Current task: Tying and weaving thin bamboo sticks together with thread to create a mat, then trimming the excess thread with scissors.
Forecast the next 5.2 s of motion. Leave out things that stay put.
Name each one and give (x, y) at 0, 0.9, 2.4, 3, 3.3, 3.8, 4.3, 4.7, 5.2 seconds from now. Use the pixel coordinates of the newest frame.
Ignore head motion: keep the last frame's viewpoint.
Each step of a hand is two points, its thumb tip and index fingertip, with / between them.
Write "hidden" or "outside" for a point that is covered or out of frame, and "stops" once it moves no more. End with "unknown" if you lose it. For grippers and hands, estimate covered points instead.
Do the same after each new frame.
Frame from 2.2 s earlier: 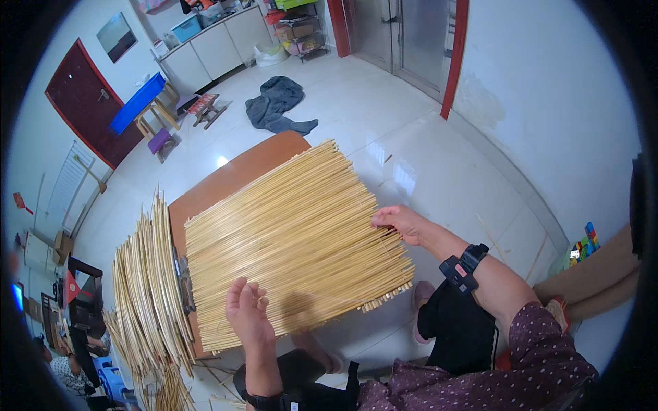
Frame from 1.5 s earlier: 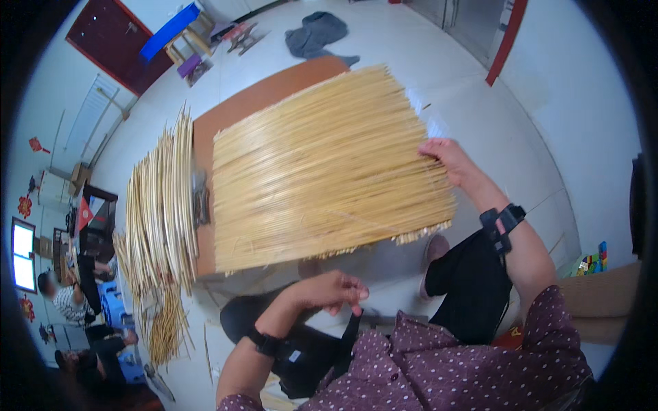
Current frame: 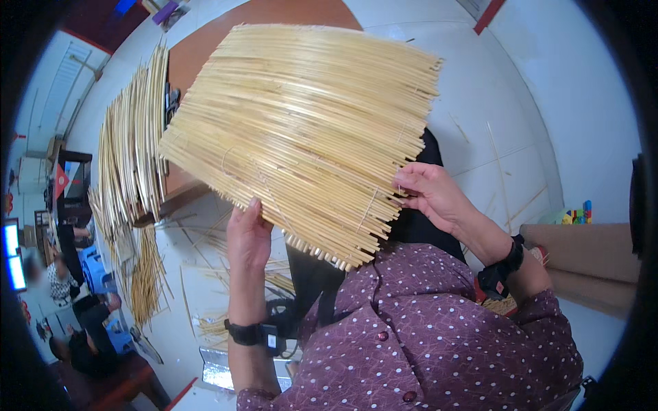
bamboo stick mat: (303, 139) (316, 107) (282, 86) (283, 109) (298, 113) (321, 102) (318, 101) (318, 102) (318, 107)
black-handled scissors: hidden hidden (441, 254) (428, 255) (455, 237) (441, 187) (405, 219) (416, 211) (451, 205)
metal needle: hidden (432, 182) (435, 167) (435, 167) hidden hidden hidden hidden hidden
left hand: (252, 197)/(255, 186) (234, 172)/(252, 166) (221, 167)/(234, 164) (227, 182)/(240, 179) (238, 180)/(249, 178) (338, 196)/(332, 187) (344, 191)/(340, 185) (344, 193)/(339, 189) (333, 216)/(328, 203)
right hand: (399, 171)/(394, 176) (440, 182)/(437, 189) (460, 231)/(458, 234) (425, 261)/(432, 259) (451, 244)/(454, 241) (452, 207)/(433, 182) (419, 209)/(391, 213) (427, 220)/(400, 205) (478, 209)/(421, 215)

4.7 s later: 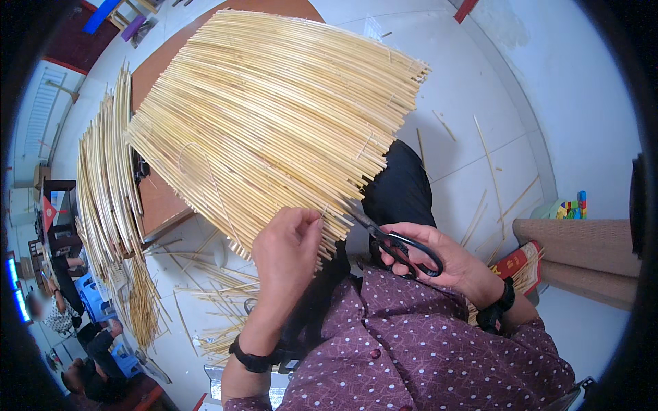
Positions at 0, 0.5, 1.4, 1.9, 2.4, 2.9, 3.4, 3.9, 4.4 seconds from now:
bamboo stick mat: (278, 123) (278, 129) (260, 143) (252, 150) (244, 155) (243, 154) (236, 169) stops
black-handled scissors: (391, 244) (429, 239) (303, 275) (282, 267) (278, 264) (285, 274) (332, 281) (312, 282) (325, 286)
piece of white thread: (204, 164) (204, 164) (207, 188) (204, 191) (203, 192) (207, 193) (207, 204) (206, 241) hidden
left hand: (315, 221)/(309, 216) (305, 247)/(299, 234) (236, 245)/(226, 238) (251, 253)/(245, 238) (251, 253)/(245, 239) (241, 257)/(239, 249) (234, 257)/(234, 252) (234, 304)/(231, 292) (215, 319)/(199, 317)
right hand: (405, 247)/(377, 228) (463, 233)/(399, 238) (334, 282)/(317, 244) (284, 276)/(316, 269) (280, 272)/(309, 269) (302, 290)/(297, 272) (347, 289)/(333, 269) (332, 278)/(319, 272) (342, 283)/(328, 274)

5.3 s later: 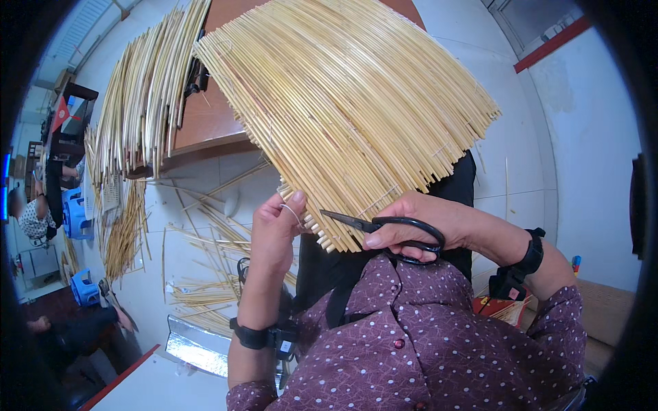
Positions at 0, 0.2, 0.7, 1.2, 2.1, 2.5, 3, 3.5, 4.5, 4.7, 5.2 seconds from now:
bamboo stick mat: (344, 108) (344, 108) (348, 113) (348, 113) (362, 111) (379, 107) (377, 110) (377, 106) (386, 106) stops
black-handled scissors: (382, 229) (380, 226) (389, 236) (493, 229) (460, 203) (473, 205) (429, 235) (435, 230) (442, 260) (426, 262) (426, 260)
piece of white thread: (292, 213) (289, 214) (296, 231) (301, 231) (313, 203) (321, 222) (320, 230) (319, 230) hidden hidden hidden
left hand: (299, 190)/(309, 187) (293, 189)/(308, 187) (278, 213)/(294, 220) (302, 235)/(299, 217) (346, 227)/(344, 194) (370, 229)/(375, 227) (373, 233)/(373, 233) (372, 232)/(372, 229) (382, 205)/(385, 196) (375, 211)/(377, 203) (380, 211)/(384, 185)
right hand: (369, 240)/(391, 248) (366, 238)/(383, 247) (385, 264)/(376, 232) (481, 231)/(484, 215) (437, 204)/(444, 177) (460, 202)/(462, 182) (407, 254)/(421, 205) (410, 239)/(418, 212) (474, 261)/(398, 262) (442, 259)/(385, 269) (439, 247)/(392, 272)

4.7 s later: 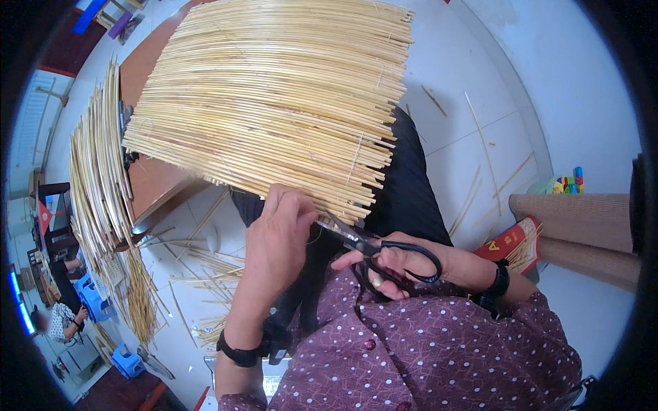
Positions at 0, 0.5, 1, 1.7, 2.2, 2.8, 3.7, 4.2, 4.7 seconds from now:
bamboo stick mat: (278, 105) (280, 104) (276, 105) (272, 105) (269, 108) (266, 109) (261, 101) (260, 100) (251, 98)
black-handled scissors: (378, 252) (379, 248) (393, 247) (405, 235) (397, 217) (408, 191) (412, 184) (405, 180) (417, 178)
left hand: (309, 214)/(306, 205) (313, 212)/(305, 184) (287, 237)/(283, 215) (324, 219)/(335, 228) (326, 218)/(330, 231) (340, 227)/(338, 232) (325, 211)/(334, 215) (318, 215)/(319, 213) (309, 197)/(320, 203)
right hand: (386, 249)/(344, 267) (383, 233)/(353, 268) (406, 237)/(364, 264) (395, 255)/(374, 236) (376, 246)/(370, 209) (390, 204)/(376, 176) (395, 198)/(374, 164) (394, 189)/(371, 160) (404, 182)/(388, 161)

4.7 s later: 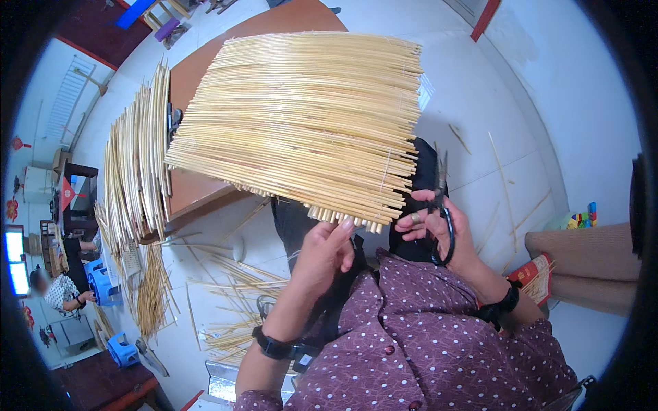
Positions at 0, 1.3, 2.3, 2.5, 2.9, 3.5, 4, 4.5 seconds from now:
bamboo stick mat: (303, 123) (315, 115) (279, 134) (278, 140) (294, 137) (293, 138) (307, 140) (317, 130)
black-handled scissors: (441, 208) (453, 211) (457, 119) (446, 100) (452, 111) (455, 126) (459, 151) (439, 211)
left hand: (347, 217)/(354, 225) (340, 213)/(339, 215) (259, 254)/(266, 243) (254, 265)/(259, 249) (237, 257)/(243, 240) (210, 240)/(229, 226) (209, 266)/(209, 260) (365, 244)/(381, 206)
right hand: (431, 209)/(417, 192) (452, 207)/(428, 198) (449, 106)/(444, 107) (440, 82)/(434, 89) (435, 108)/(432, 104) (438, 126)/(435, 118) (439, 153)/(438, 142) (418, 227)/(421, 204)

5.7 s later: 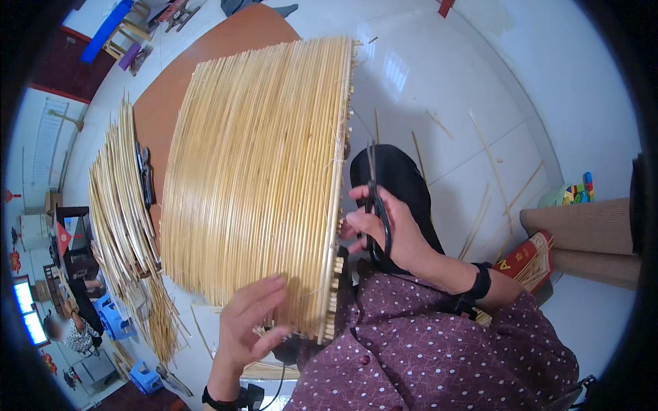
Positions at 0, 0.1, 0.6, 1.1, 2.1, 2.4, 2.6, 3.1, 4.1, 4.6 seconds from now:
black-handled scissors: (374, 206) (373, 215) (375, 220) (375, 217) (426, 202) (385, 244) (378, 245) (377, 250) (386, 251) (378, 248)
left hand: (293, 324)/(287, 291) (290, 289)/(286, 264) (320, 178)/(318, 169) (317, 172)/(315, 171) (362, 277)/(358, 272) (317, 220)/(312, 213) (323, 219)/(317, 219) (321, 226)/(315, 226) (325, 240)/(316, 239) (332, 236)/(321, 233)
right hand: (354, 209)/(352, 197) (363, 212)/(352, 210) (380, 198)/(346, 232) (374, 197)/(347, 234) (454, 183)/(387, 210) (394, 225)/(362, 262) (379, 226)/(358, 267) (374, 229)/(359, 274) (378, 226)/(369, 280) (375, 248)/(361, 270)

